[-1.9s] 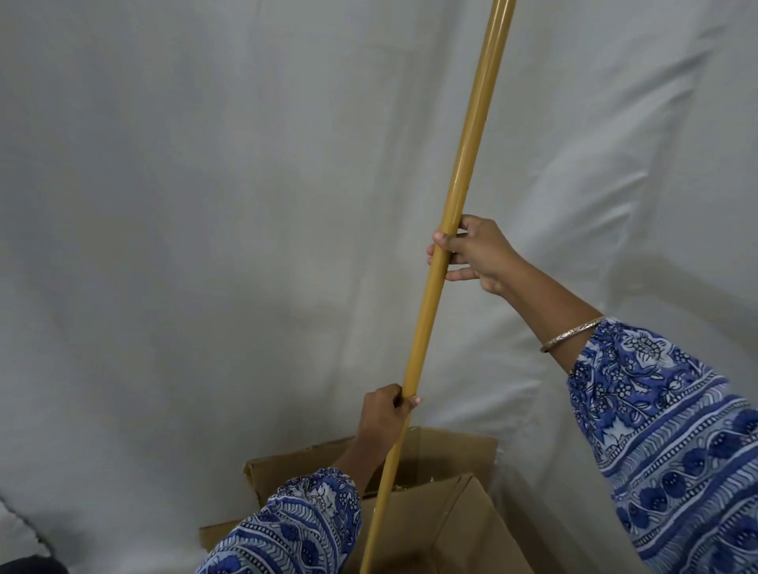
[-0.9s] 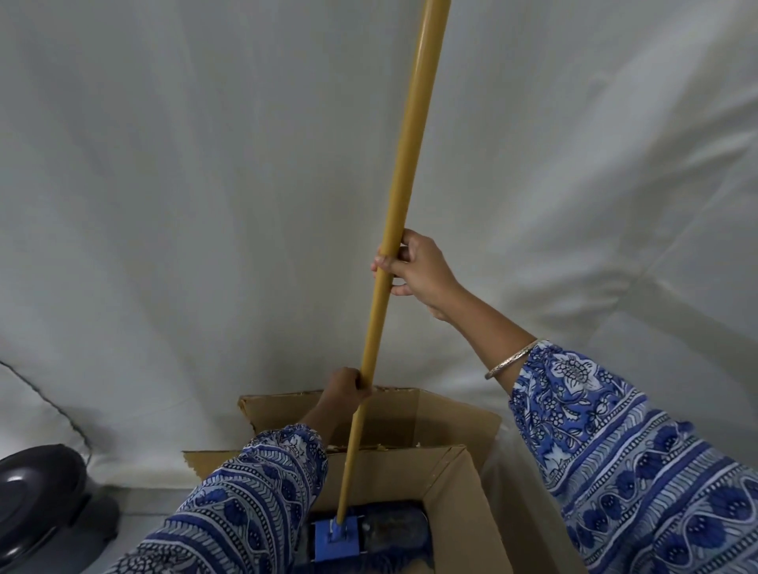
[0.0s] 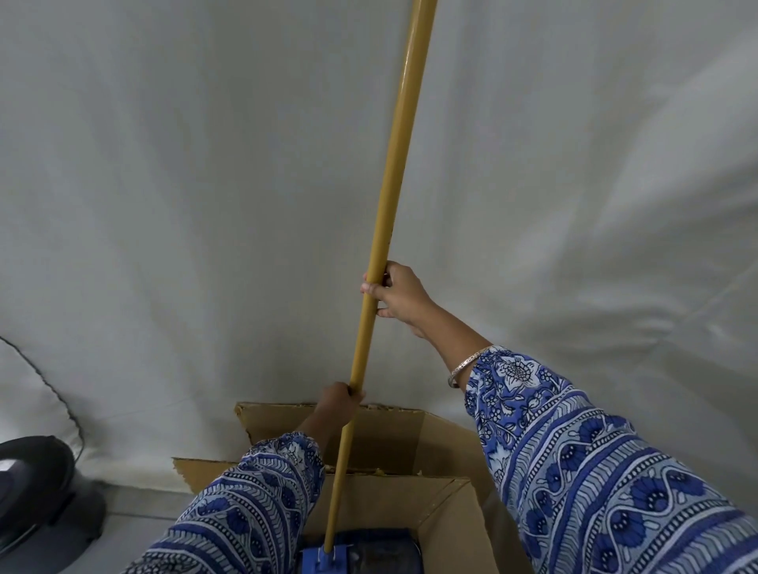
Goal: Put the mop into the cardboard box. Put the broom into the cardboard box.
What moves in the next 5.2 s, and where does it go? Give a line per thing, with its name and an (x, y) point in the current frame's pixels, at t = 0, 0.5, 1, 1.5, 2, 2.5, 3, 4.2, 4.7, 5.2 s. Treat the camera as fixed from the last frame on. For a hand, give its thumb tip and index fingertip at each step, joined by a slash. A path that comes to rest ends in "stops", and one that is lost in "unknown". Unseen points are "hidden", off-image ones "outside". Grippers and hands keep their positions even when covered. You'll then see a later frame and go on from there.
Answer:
yellow-handled blue mop: (364, 340) (364, 340) (354, 396) (355, 411) stops
grass broom with green wrapped handle: outside outside outside outside outside outside outside (398, 489) (467, 479) (476, 469)
left hand: (362, 392)/(355, 398) (356, 395)/(352, 403) (189, 444)/(186, 449) outside outside outside outside (389, 509)/(386, 495) (458, 509)/(454, 500) (469, 495)/(464, 488)
right hand: (364, 285)/(366, 279) (359, 288)/(371, 278) (328, 351)/(332, 377) (160, 495)/(157, 514) outside outside outside (447, 427)/(448, 427) (489, 432)/(489, 429) (493, 429)/(493, 425)

